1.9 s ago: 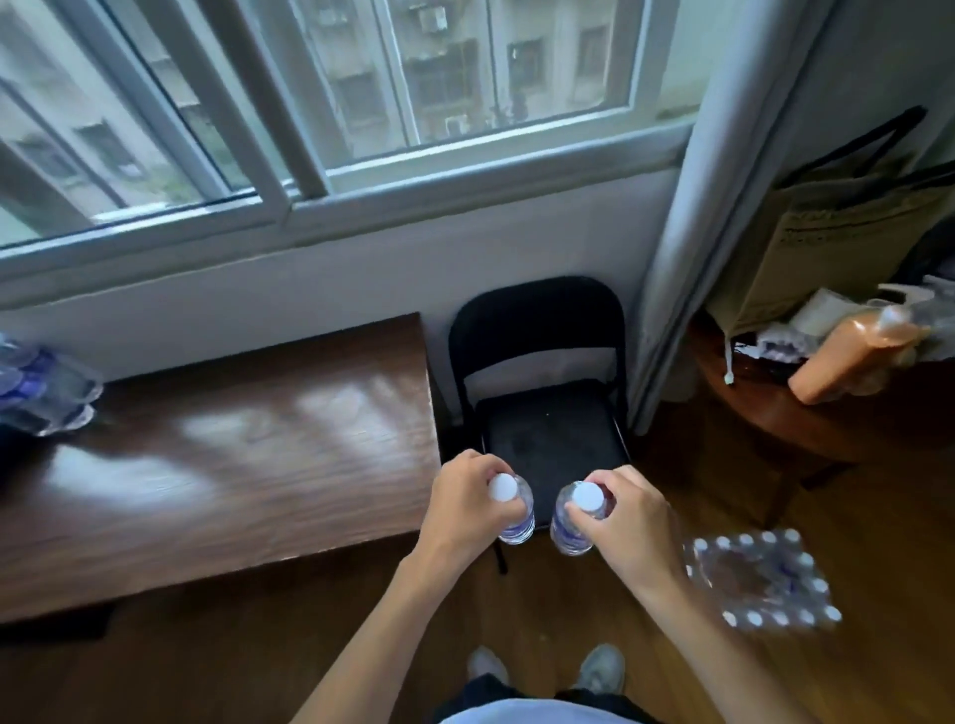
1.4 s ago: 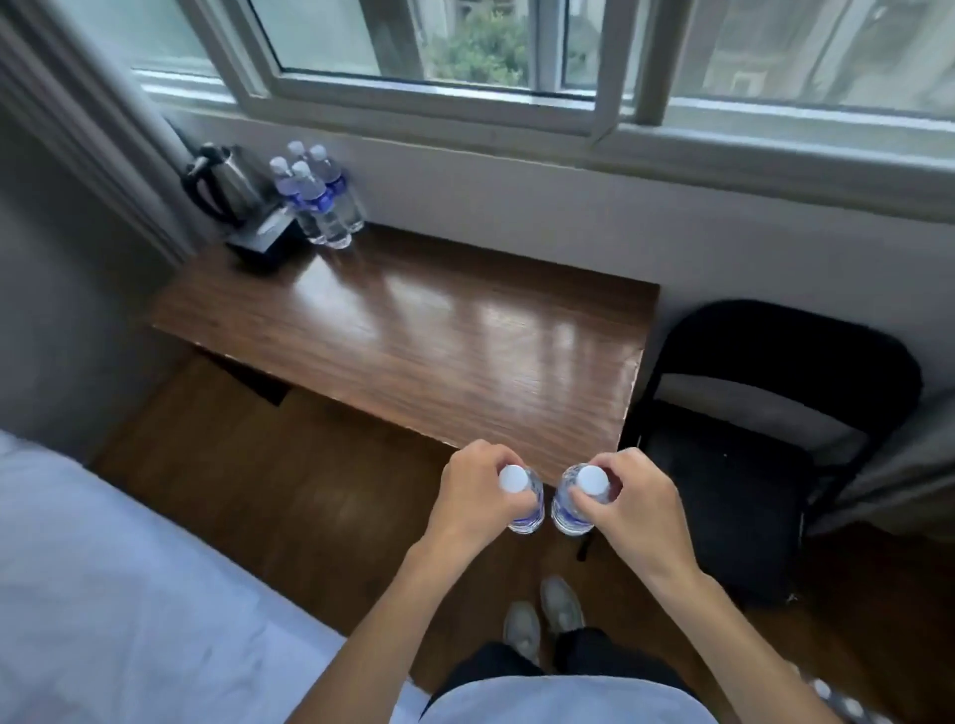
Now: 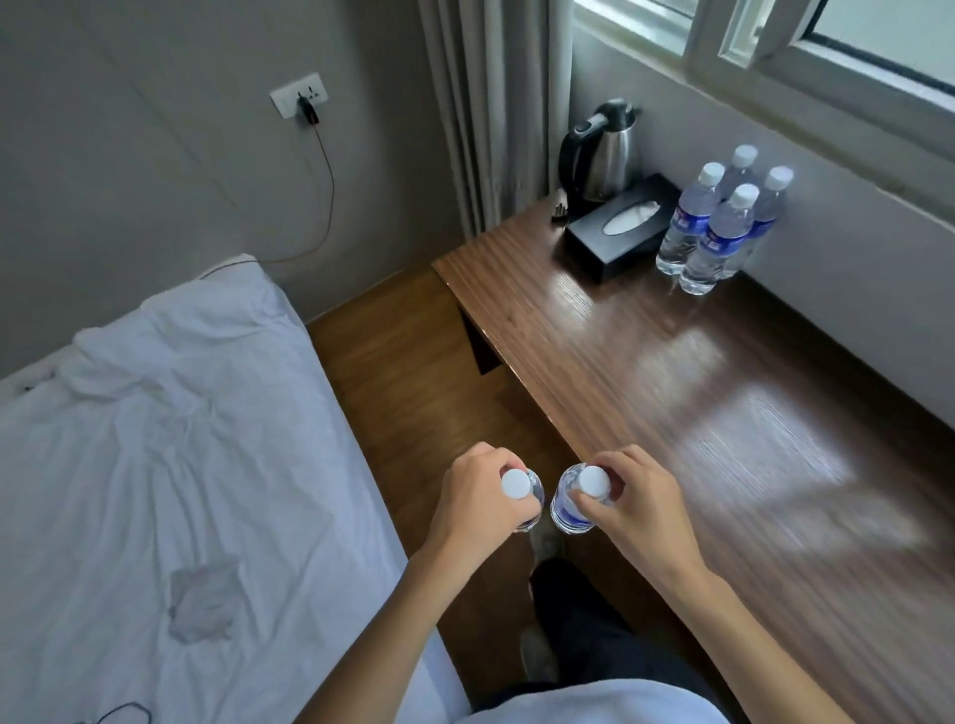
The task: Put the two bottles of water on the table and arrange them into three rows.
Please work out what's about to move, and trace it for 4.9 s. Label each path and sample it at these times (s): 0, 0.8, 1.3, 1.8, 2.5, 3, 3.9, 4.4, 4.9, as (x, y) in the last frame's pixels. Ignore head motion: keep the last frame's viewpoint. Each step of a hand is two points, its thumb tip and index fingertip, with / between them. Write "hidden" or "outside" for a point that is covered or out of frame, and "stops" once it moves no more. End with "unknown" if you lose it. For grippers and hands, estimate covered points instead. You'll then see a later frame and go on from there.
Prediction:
water bottle with blue label: (522, 497) (543, 281) (565, 268) (566, 274) (564, 304) (565, 310) stops
water bottle with blue label: (579, 499) (582, 279) (586, 266) (582, 274) (586, 314) (588, 330) stops
left hand: (536, 497)/(520, 464) (553, 301)/(552, 277) (568, 289)/(575, 277) (572, 297)/(586, 281) (556, 337)/(569, 306) (563, 338)/(567, 315) (562, 345)/(559, 315) (558, 350)/(559, 318) (559, 354)/(561, 318)
right hand: (569, 499)/(583, 473) (574, 315)/(587, 304) (582, 301)/(598, 297) (586, 299)/(608, 298) (569, 342)/(617, 334) (573, 349)/(614, 342) (563, 355)/(598, 353) stops

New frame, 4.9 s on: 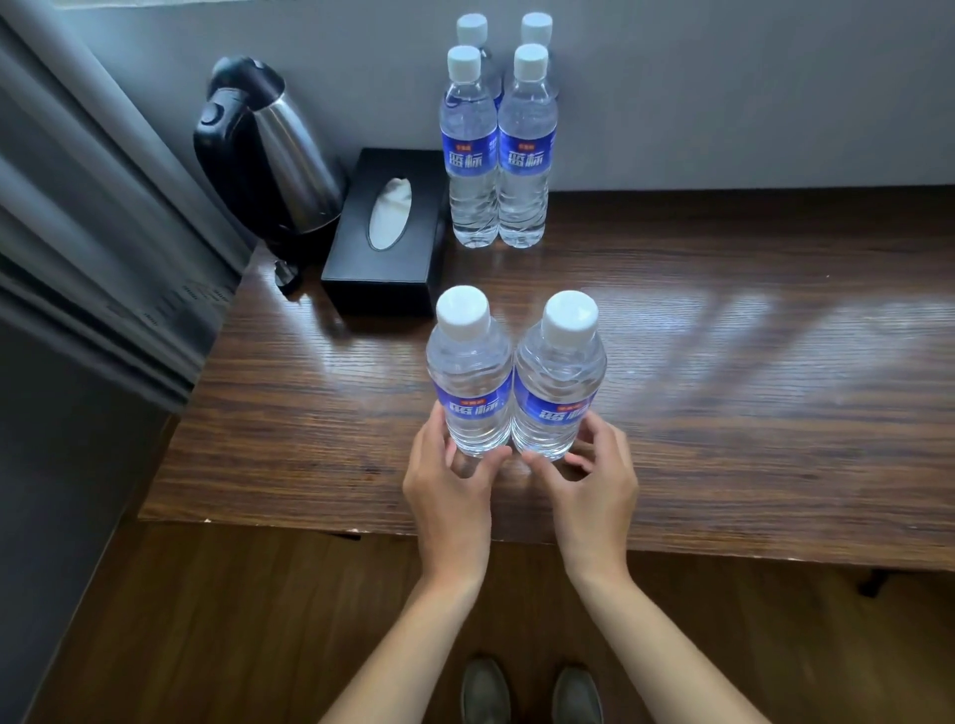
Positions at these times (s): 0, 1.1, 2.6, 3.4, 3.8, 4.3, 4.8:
water bottle with blue label: (473, 381) (469, 249) (466, 190) (466, 178) stops
water bottle with blue label: (557, 385) (538, 253) (528, 192) (528, 191) (526, 181) stops
left hand: (509, 448)/(457, 398) (492, 329)/(464, 290) (481, 266)/(447, 230) (483, 263)/(442, 222) (489, 313)/(463, 283) (497, 375)/(474, 353) outside/(937, 537)
right hand: (523, 451)/(570, 405) (511, 331)/(547, 297) (505, 267)/(537, 238) (505, 269)/(548, 236) (512, 301)/(526, 281) (614, 358)/(629, 339) outside

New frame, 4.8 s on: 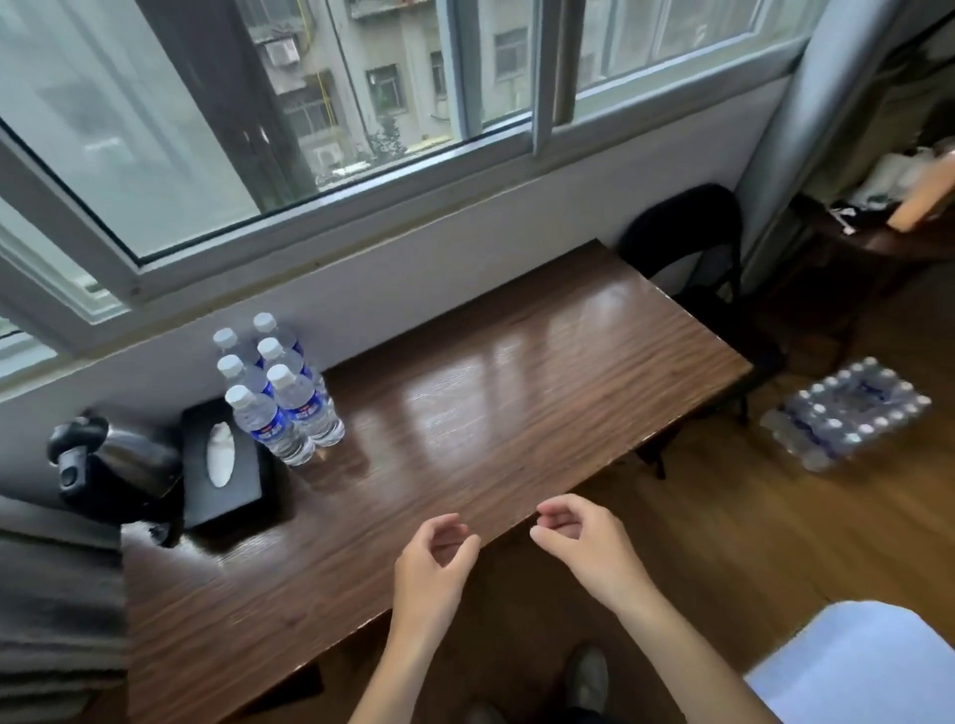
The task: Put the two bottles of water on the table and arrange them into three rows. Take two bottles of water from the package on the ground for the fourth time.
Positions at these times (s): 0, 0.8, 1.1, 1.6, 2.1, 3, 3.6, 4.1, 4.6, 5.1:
left hand: (475, 538)/(465, 519) (773, 477)/(763, 459) (827, 418)/(817, 408) (892, 364)/(882, 358) outside outside (908, 359)/(903, 354) (881, 387)/(880, 384) (888, 379)/(890, 390) (885, 387)/(893, 386)
right hand: (531, 529)/(534, 510) (859, 520)/(861, 511) (906, 469)/(911, 466) outside outside outside (945, 363)/(950, 365) (888, 379)/(894, 383) (896, 383)/(893, 385) (886, 390)/(897, 388)

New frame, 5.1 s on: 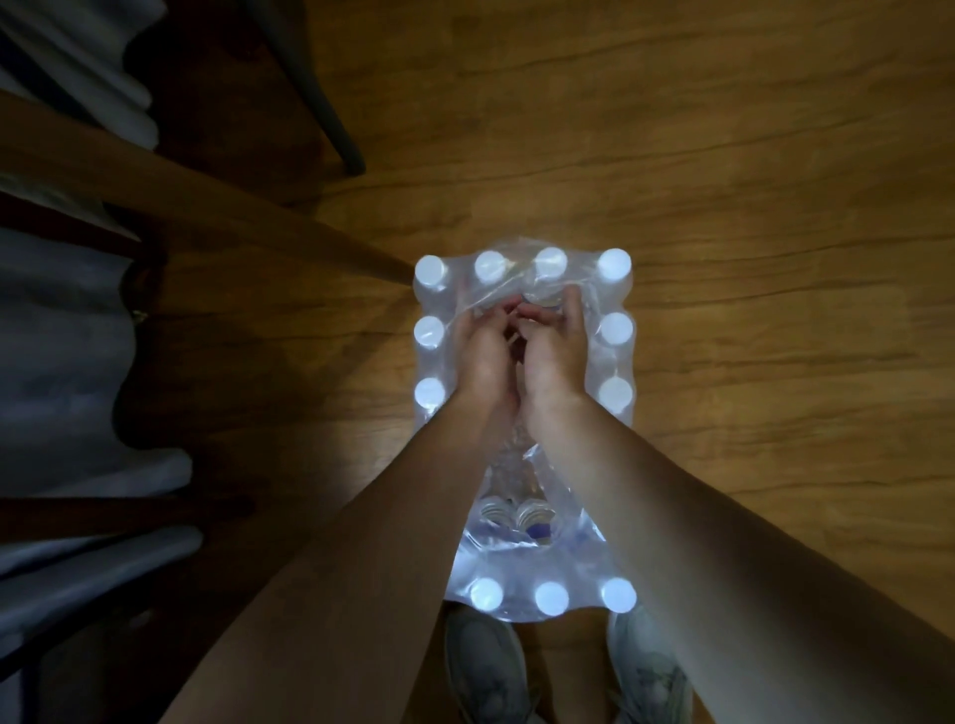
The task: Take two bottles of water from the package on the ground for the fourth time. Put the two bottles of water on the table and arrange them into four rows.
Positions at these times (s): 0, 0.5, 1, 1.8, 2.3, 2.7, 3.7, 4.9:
water bottle with blue label: (495, 288) (495, 287) (490, 312) (491, 369) (486, 457) hidden hidden hidden
water bottle with blue label: (546, 285) (546, 285) (549, 312) (547, 365) (583, 438) hidden hidden hidden
left hand: (512, 321)/(521, 304) (512, 317)/(519, 294) (509, 295)/(494, 312) (511, 391)/(491, 379) (508, 492)/(481, 445) unknown
right hand: (521, 333)/(531, 296) (520, 315)/(527, 287) (535, 296)/(541, 311) (544, 388)/(548, 361) (565, 474)/(589, 423) unknown

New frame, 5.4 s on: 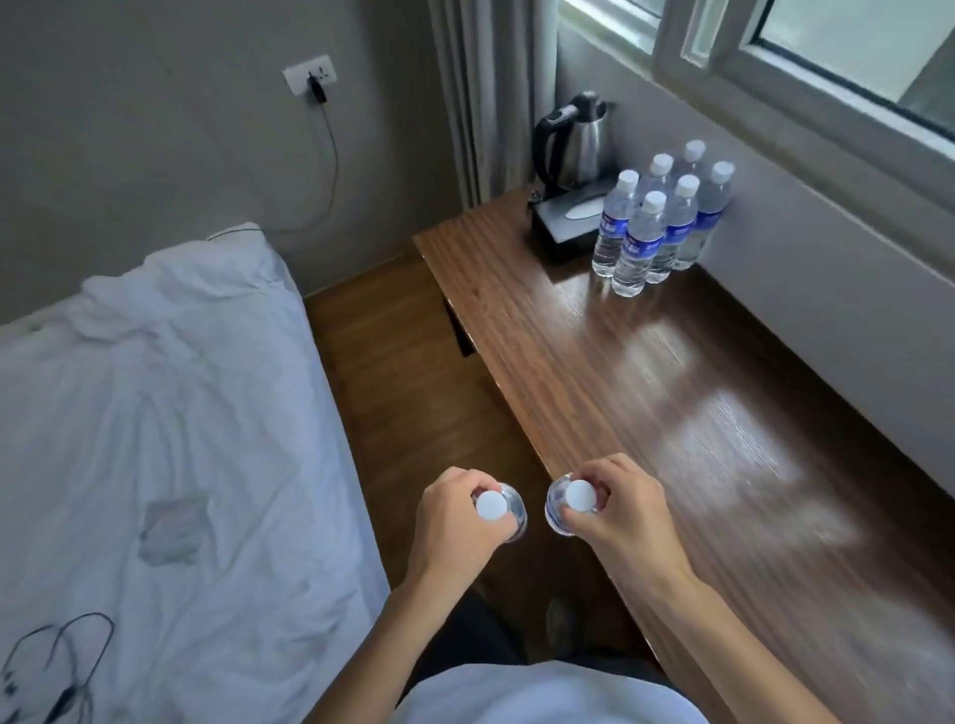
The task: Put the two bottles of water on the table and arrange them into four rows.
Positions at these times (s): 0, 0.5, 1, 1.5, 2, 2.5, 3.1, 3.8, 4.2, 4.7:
water bottle with blue label: (501, 512) (427, 399) (433, 313) (486, 266) (505, 253) (505, 271) (511, 286) (530, 274) stops
water bottle with blue label: (570, 505) (477, 405) (468, 327) (512, 276) (523, 266) (527, 288) (533, 303) (548, 303) (556, 308) (558, 307)
left hand: (516, 512)/(497, 484) (438, 399)/(428, 376) (440, 315)/(438, 297) (493, 271)/(494, 255) (512, 259)/(518, 245) (493, 290)/(523, 258) (499, 309)/(517, 281) (519, 308)/(525, 282) (515, 316)/(528, 283) (518, 315)/(520, 279)
right hand: (561, 510)/(567, 490) (470, 404)/(483, 387) (462, 324)/(474, 313) (504, 275)/(513, 268) (516, 265)/(530, 262) (503, 289)/(557, 287) (507, 303)/(549, 299) (518, 315)/(551, 308) (510, 323)/(550, 329) (517, 322)/(549, 325)

